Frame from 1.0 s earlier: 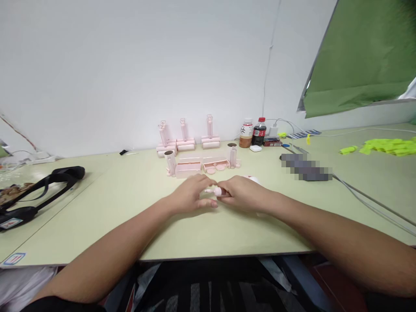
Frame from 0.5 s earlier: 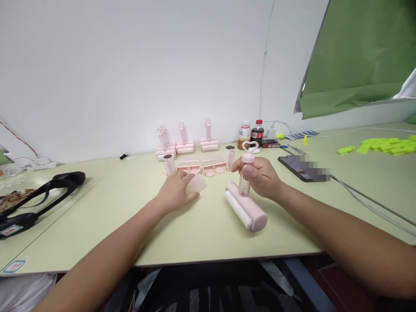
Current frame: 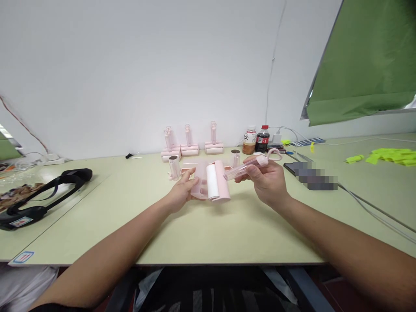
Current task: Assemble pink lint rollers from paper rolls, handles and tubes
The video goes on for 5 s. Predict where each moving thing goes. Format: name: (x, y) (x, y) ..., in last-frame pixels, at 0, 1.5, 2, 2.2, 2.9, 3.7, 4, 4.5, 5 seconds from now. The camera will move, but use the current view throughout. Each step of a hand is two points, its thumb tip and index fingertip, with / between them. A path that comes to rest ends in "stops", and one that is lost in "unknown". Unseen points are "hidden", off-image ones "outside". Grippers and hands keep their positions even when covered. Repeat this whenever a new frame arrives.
pink lint roller with heart-loop handle: (228, 177) (218, 176) (212, 174) (209, 171) (210, 173) (209, 172) (208, 173) (205, 175) (215, 184)
translucent roller cover: (200, 180) (200, 180) (195, 177) (192, 175) (192, 177) (190, 177) (190, 178) (188, 178) (196, 189)
left hand: (201, 176)/(201, 169) (204, 182)/(203, 170) (200, 177)/(199, 169) (198, 176)/(197, 167) (203, 184)/(198, 167) (203, 184)/(196, 166) (201, 181)/(196, 169) (195, 174)/(195, 172) (201, 178)/(209, 184)
right hand: (247, 166)/(244, 166) (236, 170)/(233, 167) (243, 167)/(235, 160) (253, 158)/(243, 163) (250, 154)/(246, 167) (250, 154)/(246, 168) (249, 155)/(245, 171) (236, 166)/(240, 178) (223, 190)/(220, 180)

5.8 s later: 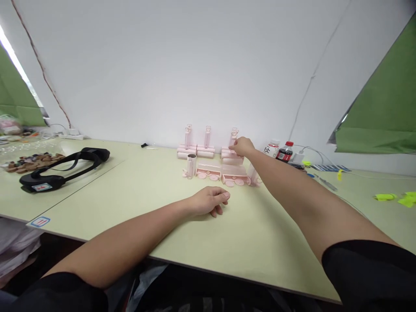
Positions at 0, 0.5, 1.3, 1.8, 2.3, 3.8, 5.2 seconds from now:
white paper roll: (191, 164) (191, 164) (191, 164) (192, 158) (195, 152) (246, 188) (237, 194)
round pink end cap: (202, 175) (202, 175) (202, 175) (202, 175) (202, 175) hidden (225, 179)
left hand: (232, 195)/(231, 201) (234, 202)/(231, 203) (205, 171)/(207, 163) (196, 162)/(194, 157) (193, 162)/(191, 160) (226, 194)/(218, 179) (232, 179)/(225, 182)
right hand: (229, 150)/(234, 150) (230, 146)/(236, 147) (260, 163)/(259, 160) (229, 209)/(226, 206) (229, 214)/(224, 211) (235, 194)/(233, 186) (230, 204)/(229, 198)

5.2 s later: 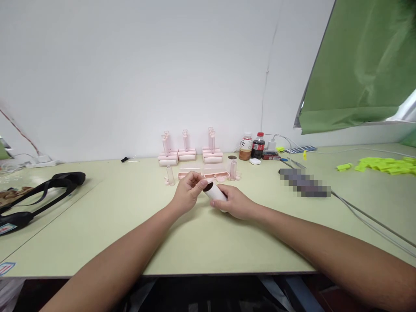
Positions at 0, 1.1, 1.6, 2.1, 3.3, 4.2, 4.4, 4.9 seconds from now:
white paper roll: (215, 192) (218, 191) (218, 188) (220, 193) (218, 184) (216, 191) (218, 189) (218, 197)
round pink end cap: (202, 180) (211, 181) (213, 179) (214, 179) (234, 185) hidden hidden hidden
round pink end cap: hidden hidden hidden hidden (200, 180) (209, 178) (212, 175) (211, 183)
left hand: (207, 179)/(203, 183) (206, 183)/(204, 168) (191, 187)/(192, 179) (195, 202)/(189, 201) (203, 178)/(193, 181) (213, 190)/(206, 171) (216, 198)/(212, 170) (173, 170)/(165, 158)
right hand: (211, 203)/(211, 197) (211, 197)/(210, 190) (212, 194)/(210, 183) (211, 190)/(212, 183) (220, 186)/(225, 181) (214, 200)/(213, 170) (214, 198)/(214, 169) (212, 201)/(210, 179)

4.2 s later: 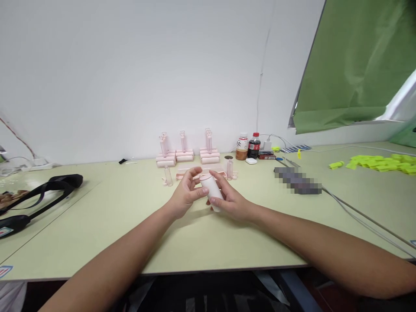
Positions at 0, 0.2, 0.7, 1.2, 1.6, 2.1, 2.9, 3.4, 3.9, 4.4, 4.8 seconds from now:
white paper roll: (212, 191) (214, 189) (214, 196) (216, 200) (215, 199) (214, 197) (206, 200) (205, 203) (211, 189) stops
pink roller housing: (182, 177) (182, 177) (182, 177) (182, 177) (182, 177) (189, 177) (192, 188) (188, 188) (190, 182) (199, 187) (198, 188)
round pink end cap: (205, 178) (209, 175) (208, 183) (211, 185) (211, 185) (213, 183) (204, 186) (205, 191) (214, 176) stops
left hand: (210, 189)/(203, 171) (213, 197)/(209, 170) (171, 171)/(163, 159) (189, 188)/(187, 175) (190, 186)/(185, 176) (189, 185)/(183, 183) (192, 190)/(186, 183) (186, 194)/(188, 179) (193, 182)/(188, 165) (200, 177)/(199, 168) (202, 178)/(200, 170)
right hand: (210, 199)/(209, 170) (210, 197)/(211, 169) (209, 201)/(207, 178) (209, 197)/(210, 184) (210, 198)/(210, 185) (211, 196)/(213, 184) (212, 209)/(203, 184) (205, 213)/(203, 191) (209, 195)/(211, 175) (210, 187)/(212, 180) (210, 188)/(210, 179)

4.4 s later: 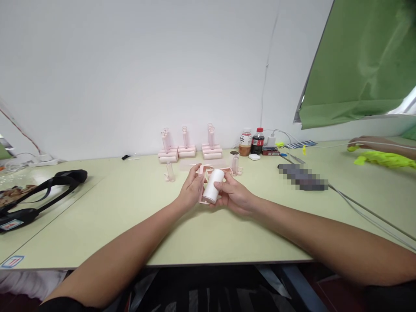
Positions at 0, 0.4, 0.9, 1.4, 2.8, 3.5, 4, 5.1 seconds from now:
white paper roll: (213, 186) (212, 187) (215, 191) (215, 194) (215, 203) (213, 201) stops
pink roller housing: (202, 182) (203, 183) (209, 184) (211, 190) (208, 197) (207, 194) stops
left hand: (202, 173)/(201, 164) (204, 174)/(202, 165) (208, 183)/(204, 166) (216, 195)/(217, 173) (216, 197)/(219, 184) (216, 192)/(218, 183) (217, 194)/(218, 181) (217, 191)/(215, 181)
right hand: (213, 183)/(215, 175) (212, 184)/(213, 174) (224, 168)/(208, 169) (221, 179)/(205, 191) (214, 183)/(206, 203) (213, 183)/(205, 200) (213, 183)/(205, 198) (213, 185)/(204, 197)

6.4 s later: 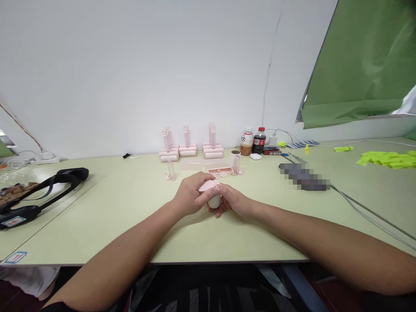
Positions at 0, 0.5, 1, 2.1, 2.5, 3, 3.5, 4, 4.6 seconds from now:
left hand: (218, 189)/(216, 181) (218, 189)/(216, 181) (217, 188)/(215, 182) (217, 188)/(214, 183) (217, 188)/(214, 183) (222, 199)/(213, 184) (219, 198)/(214, 184) (218, 194)/(211, 169) (208, 178)/(209, 173)
right hand: (214, 184)/(205, 196) (215, 183)/(205, 197) (215, 184)/(205, 196) (214, 184)/(205, 196) (214, 185)/(205, 196) (214, 185)/(204, 196) (214, 187)/(205, 196) (216, 179)/(205, 194) (218, 174)/(206, 189)

